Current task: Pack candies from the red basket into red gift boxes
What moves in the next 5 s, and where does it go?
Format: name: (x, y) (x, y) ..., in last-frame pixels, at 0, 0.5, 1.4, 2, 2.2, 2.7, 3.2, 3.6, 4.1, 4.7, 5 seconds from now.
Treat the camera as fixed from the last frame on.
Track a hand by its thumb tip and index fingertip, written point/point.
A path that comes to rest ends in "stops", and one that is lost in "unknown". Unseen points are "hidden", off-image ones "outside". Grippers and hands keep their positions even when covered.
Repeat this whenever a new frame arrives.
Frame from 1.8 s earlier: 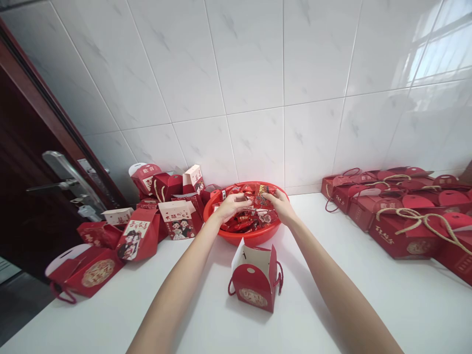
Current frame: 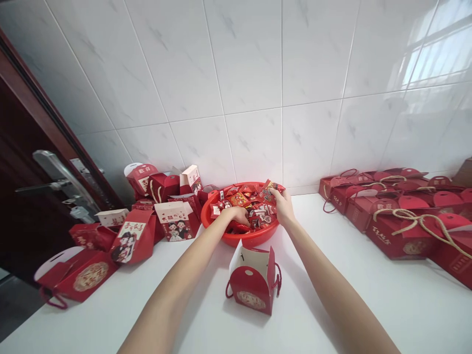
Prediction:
large red snack packet with picture: (271, 192) (271, 191) (273, 191) (272, 191) (272, 191) (272, 190) (259, 187) (255, 192) (248, 201) (230, 246) (251, 249)
small dark red wrapped candy: hidden hidden (251, 204) (249, 198) (250, 197) (247, 196) (256, 240) (248, 251) hidden hidden hidden
right hand: (270, 188)/(271, 187) (270, 189)/(271, 187) (271, 187)/(272, 186) (272, 187)/(272, 187) (270, 188)/(271, 187) (269, 189)/(271, 187) (260, 184)/(258, 181) (254, 188)/(252, 183) (247, 201)/(246, 192) (239, 253)/(232, 236) (253, 250)/(244, 247)

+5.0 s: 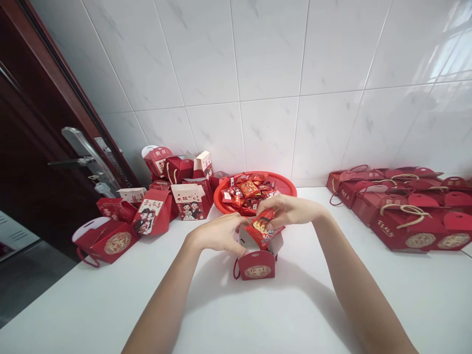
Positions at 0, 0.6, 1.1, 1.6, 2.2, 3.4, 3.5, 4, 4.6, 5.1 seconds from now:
red gift box with gold emblem and red cord handles: (256, 259) (258, 257) (257, 257) (259, 259) (261, 260) (279, 265) (279, 264) (280, 264) (281, 269) (296, 271)
large red snack packet with picture: (263, 227) (255, 244) (254, 246) hidden hidden hidden hidden hidden hidden hidden
left hand: (249, 254)/(255, 231) (249, 255)/(251, 226) (257, 252)/(259, 233) (256, 237)/(267, 227) (257, 243)/(253, 235) (276, 248)/(279, 235) (277, 246)/(278, 239) (277, 240)/(273, 243) (264, 244)/(272, 231) (275, 220)/(282, 204)
right hand: (266, 228)/(257, 225) (261, 236)/(251, 230) (265, 240)/(258, 228) (273, 258)/(263, 239) (282, 240)/(276, 228) (284, 244)/(281, 242) (284, 244)/(282, 243) (284, 244)/(283, 245) (291, 234)/(290, 239) (290, 233)/(292, 223)

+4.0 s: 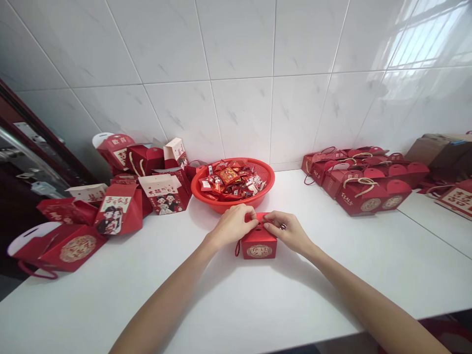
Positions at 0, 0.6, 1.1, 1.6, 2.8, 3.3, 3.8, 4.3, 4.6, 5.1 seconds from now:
red gift box with gold emblem and red cord handles: (259, 240) (259, 244) (269, 245) (333, 253) (406, 214) (401, 213) (395, 212) stops
red gift box with gold emblem and red cord handles: (59, 248) (59, 248) (59, 248) (59, 248) (59, 248) (59, 248) (111, 235) (159, 223) (186, 217) (243, 233)
left hand: (257, 220)/(254, 224) (244, 226)/(252, 213) (250, 199)/(258, 185) (265, 219)/(266, 202) (258, 220)/(262, 210) (150, 179)/(149, 175) unknown
right hand: (263, 223)/(262, 225) (268, 213)/(268, 218) (266, 210)/(269, 202) (345, 199)/(344, 198) (409, 187)/(415, 180) (270, 259)/(262, 264) (271, 261)/(268, 271) (281, 266)/(285, 267) (282, 260)/(287, 261) (288, 246)/(292, 252)

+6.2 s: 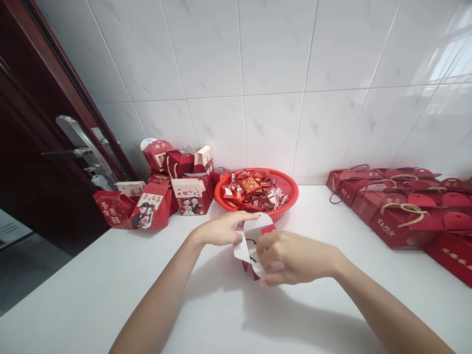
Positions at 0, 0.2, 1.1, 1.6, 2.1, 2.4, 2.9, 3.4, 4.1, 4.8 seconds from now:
red gift box with gold emblem and red cord handles: (256, 251) (256, 252) (281, 253) (285, 248) (278, 252) (278, 251) (277, 252) (266, 254) stops
left hand: (237, 241)/(260, 217) (236, 246)/(259, 217) (267, 262)/(270, 225) (269, 259)/(269, 224) (256, 257)/(267, 224) (256, 254)/(267, 222) (256, 254)/(264, 222) (241, 252)/(252, 222) (252, 201)/(250, 202) (251, 197)/(253, 195)
right hand: (262, 280)/(274, 281) (268, 263)/(267, 265) (297, 265)/(280, 224) (291, 223)/(283, 210) (300, 240)/(295, 230) (299, 243)/(295, 232) (295, 248)/(288, 234) (285, 247)/(278, 233) (267, 194)/(269, 196) (267, 175)/(268, 178)

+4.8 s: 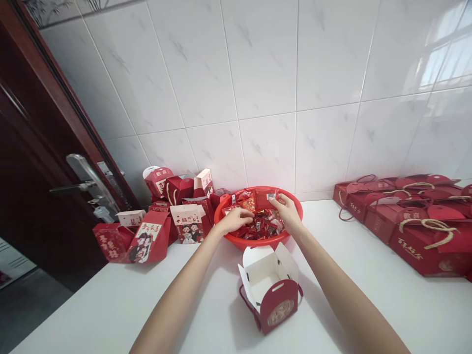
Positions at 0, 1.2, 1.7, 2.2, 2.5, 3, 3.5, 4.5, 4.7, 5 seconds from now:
red snack packet with yellow characters: hidden (280, 198) (277, 203) (282, 201) (282, 199) (283, 197) (281, 196) (269, 216) (266, 226) (267, 229)
small candy with white label: hidden (257, 197) (265, 205) (271, 202) (270, 202) (273, 200) (273, 199) (265, 227) (268, 247) hidden
small red wrapped candy: hidden hidden hidden hidden hidden (262, 214) (261, 208) (258, 251) (251, 258) (261, 287)
left hand: (253, 219)/(256, 217) (256, 196)/(256, 190) (264, 200)/(260, 199) (259, 237)/(264, 229) (259, 236)/(265, 235) (265, 220)/(263, 218) (264, 212)/(263, 203) (260, 250)/(260, 246) (261, 259)/(262, 260) (259, 257)/(264, 253)
right hand: (268, 197)/(270, 198) (281, 201)/(283, 195) (269, 202)/(271, 201) (276, 201)/(277, 199) (275, 201)/(277, 199) (279, 200)/(279, 198) (280, 200)/(280, 197) (272, 216)/(268, 214) (272, 227)/(266, 228) (277, 223)/(268, 227)

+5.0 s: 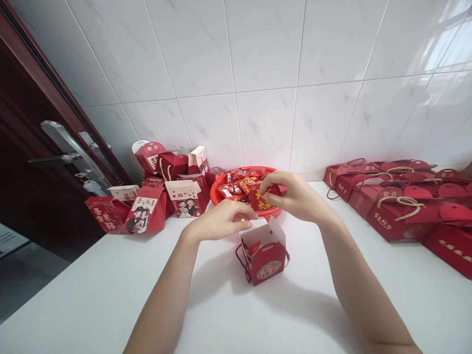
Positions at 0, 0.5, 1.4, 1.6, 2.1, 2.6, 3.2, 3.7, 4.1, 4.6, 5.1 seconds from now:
red gift box with gold emblem and red cord handles: (263, 256) (264, 256) (265, 261) (264, 262) (265, 259) (266, 259) (268, 261) (268, 262) (269, 257) (271, 257) (278, 253)
red snack packet with yellow characters: (262, 200) (259, 235) (262, 255) (260, 253) hidden hidden hidden hidden hidden hidden hidden
left hand: (253, 224)/(257, 222) (238, 238)/(241, 237) (257, 248)/(238, 255) (264, 246)/(238, 252) (254, 245)/(250, 237) (254, 246)/(253, 234) (265, 252)/(263, 251) (262, 254)/(267, 247) (263, 248)/(272, 231) (262, 248)/(269, 227) (262, 241)/(273, 228)
right hand: (271, 195)/(262, 198) (260, 228)/(252, 230) (268, 259)/(271, 244) (265, 277)/(267, 255) (280, 254)/(276, 253) (279, 252)/(279, 236) (286, 239)/(279, 235) (282, 252)/(279, 250) (299, 231)/(300, 226) (308, 227)/(304, 213) (291, 225)/(288, 216)

